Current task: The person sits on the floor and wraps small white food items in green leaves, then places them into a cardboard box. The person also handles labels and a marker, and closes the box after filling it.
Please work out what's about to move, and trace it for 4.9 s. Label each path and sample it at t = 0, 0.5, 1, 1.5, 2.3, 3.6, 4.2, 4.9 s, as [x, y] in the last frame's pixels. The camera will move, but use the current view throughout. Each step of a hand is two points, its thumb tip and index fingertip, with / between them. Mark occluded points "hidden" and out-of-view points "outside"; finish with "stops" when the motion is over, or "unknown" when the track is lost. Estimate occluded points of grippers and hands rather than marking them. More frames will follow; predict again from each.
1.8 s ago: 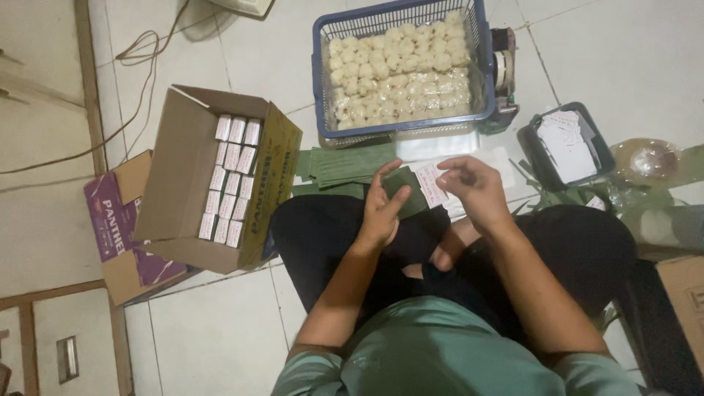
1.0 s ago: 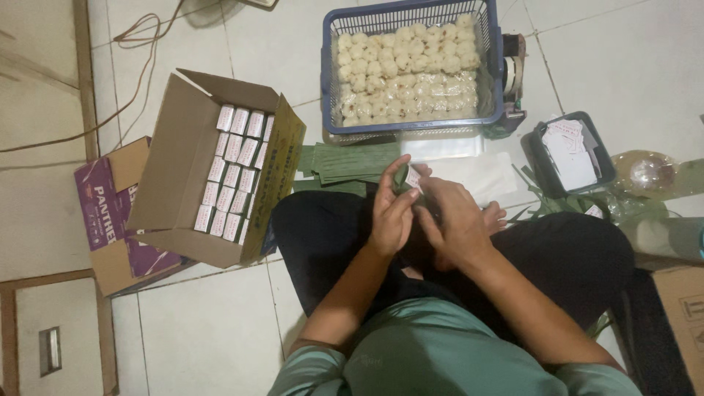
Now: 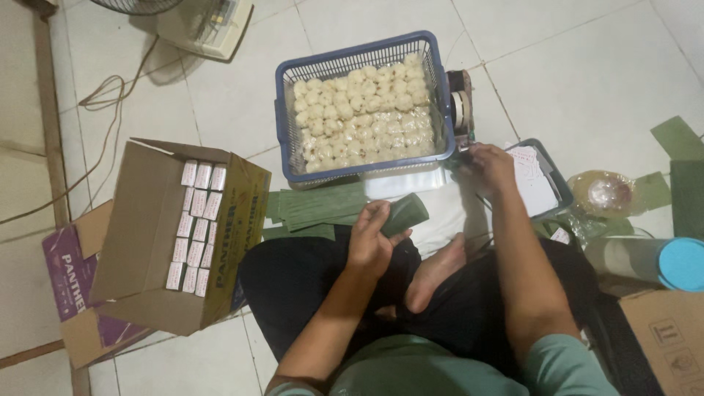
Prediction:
green leaf-wrapped packet: [404, 213] [415, 203] [403, 225] [374, 231] hidden hidden hidden hidden
translucent plastic wrapping sheet: hidden hidden hidden hidden hidden [444, 223] [450, 222] [433, 213]
left hand: [384, 207]/[385, 205] [411, 222]/[407, 216] [396, 236]/[392, 225] [369, 255]/[355, 226] [208, 204]/[196, 196] [436, 232]/[437, 231] [435, 223]/[436, 224] [432, 204]/[431, 220]
right hand: [470, 143]/[467, 142] [469, 159]/[470, 157] [410, 227]/[412, 207] [387, 241]/[381, 206] [357, 255]/[355, 234] [464, 206]/[465, 201] [468, 197]/[466, 194] [440, 207]/[433, 212]

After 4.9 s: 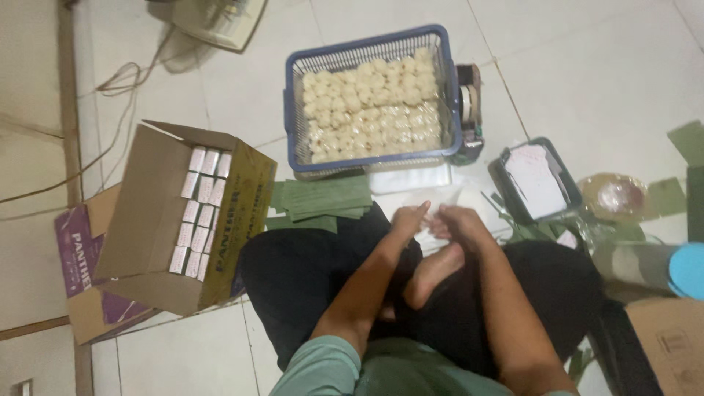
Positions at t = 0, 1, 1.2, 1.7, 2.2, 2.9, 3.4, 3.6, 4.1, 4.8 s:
translucent plastic wrapping sheet: [435, 208] [345, 121] [337, 118] [343, 124] [381, 185] [372, 196] [369, 202] [381, 207] [400, 211] [416, 214]
small white food piece: hidden hidden hidden [343, 133] [396, 202] [356, 218] [364, 216] [378, 216] [403, 216] [417, 218]
left hand: [434, 199]/[432, 215] [340, 125]/[335, 117] [339, 113]/[337, 110] [352, 125]/[353, 128] [388, 203]/[390, 191] [359, 212]/[355, 177] [380, 220]/[362, 184] [391, 224]/[389, 191] [391, 206]/[398, 196] [311, 200]/[302, 185]
right hand: [441, 202]/[434, 206] [433, 214]/[428, 210] [429, 216]/[428, 211] [428, 211]/[427, 207] [402, 219]/[408, 192] [379, 257]/[370, 227] [375, 243]/[392, 206] [383, 237]/[394, 212] [401, 226]/[410, 203] [422, 218]/[418, 209]

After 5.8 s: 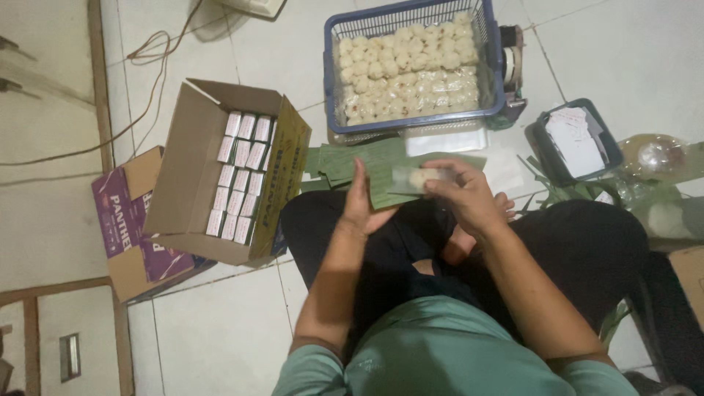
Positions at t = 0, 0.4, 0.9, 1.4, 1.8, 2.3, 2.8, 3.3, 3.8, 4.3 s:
translucent plastic wrapping sheet: [422, 178] [437, 180] hidden hidden hidden hidden hidden hidden hidden hidden
green leaf wrapper: [412, 179] [438, 174] [444, 162] [445, 167] [440, 169] [457, 148] [453, 137] [454, 140] [442, 159] [454, 161]
left hand: [362, 164]/[397, 162] [404, 176]/[430, 146] [444, 177]/[423, 136] [440, 181]/[433, 140] [437, 181]/[422, 151] [420, 147]/[401, 142] [412, 143]/[410, 149] [362, 159]/[362, 162] [416, 166]/[417, 163] [450, 169]/[436, 140]
right hand: [430, 187]/[426, 169] [443, 187]/[443, 168] [451, 180]/[466, 151] [449, 187]/[454, 162] [446, 187]/[454, 169] [457, 155]/[462, 145] [450, 144]/[458, 132] [450, 140]/[458, 130] [449, 168]/[456, 158] [462, 171]/[467, 160]

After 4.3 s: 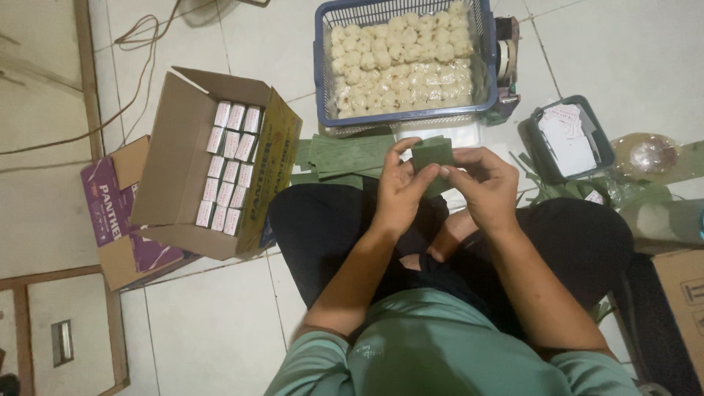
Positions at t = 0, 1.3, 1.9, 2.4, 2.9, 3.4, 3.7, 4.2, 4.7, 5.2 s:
green leaf wrapper: [433, 163] [428, 175] [420, 179] [396, 184] [385, 183] [389, 166] [436, 184] [459, 164] [461, 144] [444, 147]
white label with red print: hidden [562, 128] [578, 144] [426, 179] [390, 182] [399, 160] hidden hidden hidden hidden
left hand: [434, 169]/[421, 138] [440, 172]/[429, 157] [433, 177]/[420, 157] [407, 181]/[397, 155] [396, 185]/[385, 159] [398, 179]/[395, 152] [423, 178]/[426, 174] [447, 153]/[450, 150] [453, 152]/[451, 144] [437, 165]/[435, 155]
right hand: [446, 171]/[451, 159] [553, 150]/[565, 147] [586, 137]/[590, 136] [434, 182]/[434, 167] [403, 176]/[403, 170] [413, 198]/[404, 163] [466, 152]/[477, 133] [509, 98]/[508, 99] [509, 110]/[511, 111] [447, 151]/[462, 130]

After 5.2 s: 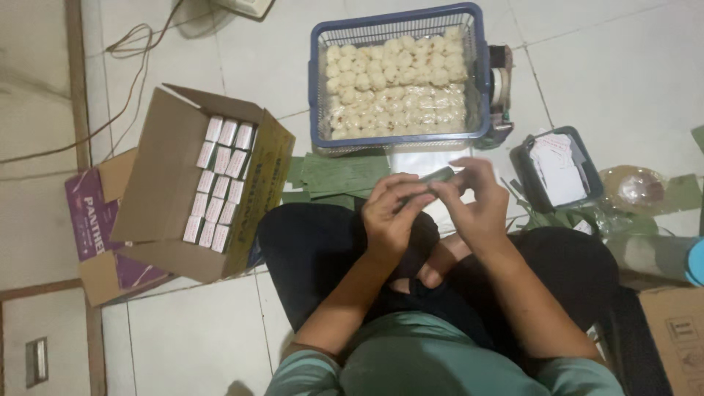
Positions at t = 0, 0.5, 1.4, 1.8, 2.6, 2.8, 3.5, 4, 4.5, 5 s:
green leaf wrapper: [433, 181] [395, 199] hidden hidden hidden hidden hidden hidden hidden hidden
translucent plastic wrapping sheet: hidden hidden hidden hidden [462, 199] [454, 197] [442, 186] [269, 40] [354, 96] [361, 104]
left hand: [426, 199]/[424, 189] [387, 216]/[377, 190] [278, 204]/[278, 201] [262, 161]/[254, 149] [449, 204]/[451, 203] [445, 195]/[444, 196] [442, 196]/[438, 191] [292, 62]/[282, 40] [351, 98]/[351, 90] [374, 111]/[376, 102]
right hand: [436, 185]/[452, 165] [400, 203]/[395, 179] [369, 222]/[361, 200] [430, 196]/[431, 183] [475, 181]/[475, 175] [469, 179]/[472, 173] [460, 183]/[461, 181] [453, 193]/[451, 191] [452, 198]/[451, 198] [448, 185]/[447, 179]

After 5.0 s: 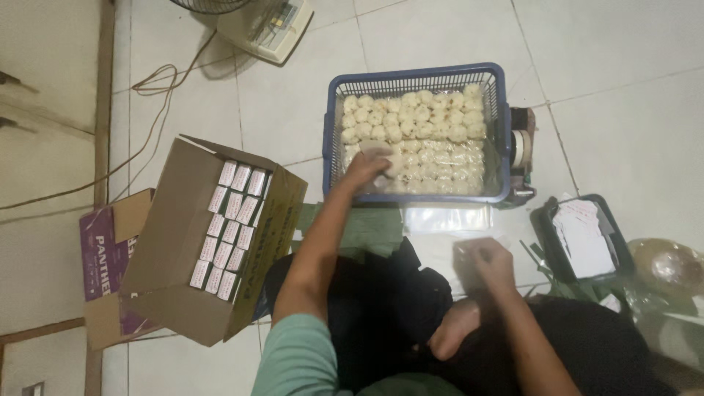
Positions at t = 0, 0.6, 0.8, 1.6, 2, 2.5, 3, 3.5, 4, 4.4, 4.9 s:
translucent plastic wrapping sheet: [377, 155] [429, 243] [416, 242] [408, 249] [425, 255] [445, 257] [396, 262] [420, 242] [449, 258] [387, 282] hidden
small white food piece: [381, 165] [417, 246] [407, 259] [405, 249] [424, 253] [449, 258] [395, 261] [423, 244] [453, 259] [384, 282] hidden
green leaf wrapper: hidden hidden hidden [353, 227] [353, 227] [355, 225] [362, 294] [354, 232] hidden hidden hidden
green leaf wrapper: hidden hidden hidden hidden hidden hidden hidden hidden [339, 228] [386, 280] [409, 272]
left hand: [390, 164]/[392, 153] [387, 241]/[408, 218] [396, 245]/[399, 205] [420, 251]/[415, 234] [424, 249]/[425, 238] [330, 212]/[328, 210] [358, 235]/[391, 243] [322, 196]/[314, 195] [334, 221]/[339, 219] [363, 257]/[400, 253] [399, 266]/[407, 249]
right hand: [465, 245]/[465, 238] [418, 259]/[434, 237] [426, 278]/[414, 258] [419, 270]/[437, 242] [426, 259]/[427, 245] [457, 255]/[457, 242] [405, 264]/[402, 246] [435, 246]/[433, 237] [460, 262]/[459, 250] [395, 282]/[396, 264] [413, 288]/[413, 266]

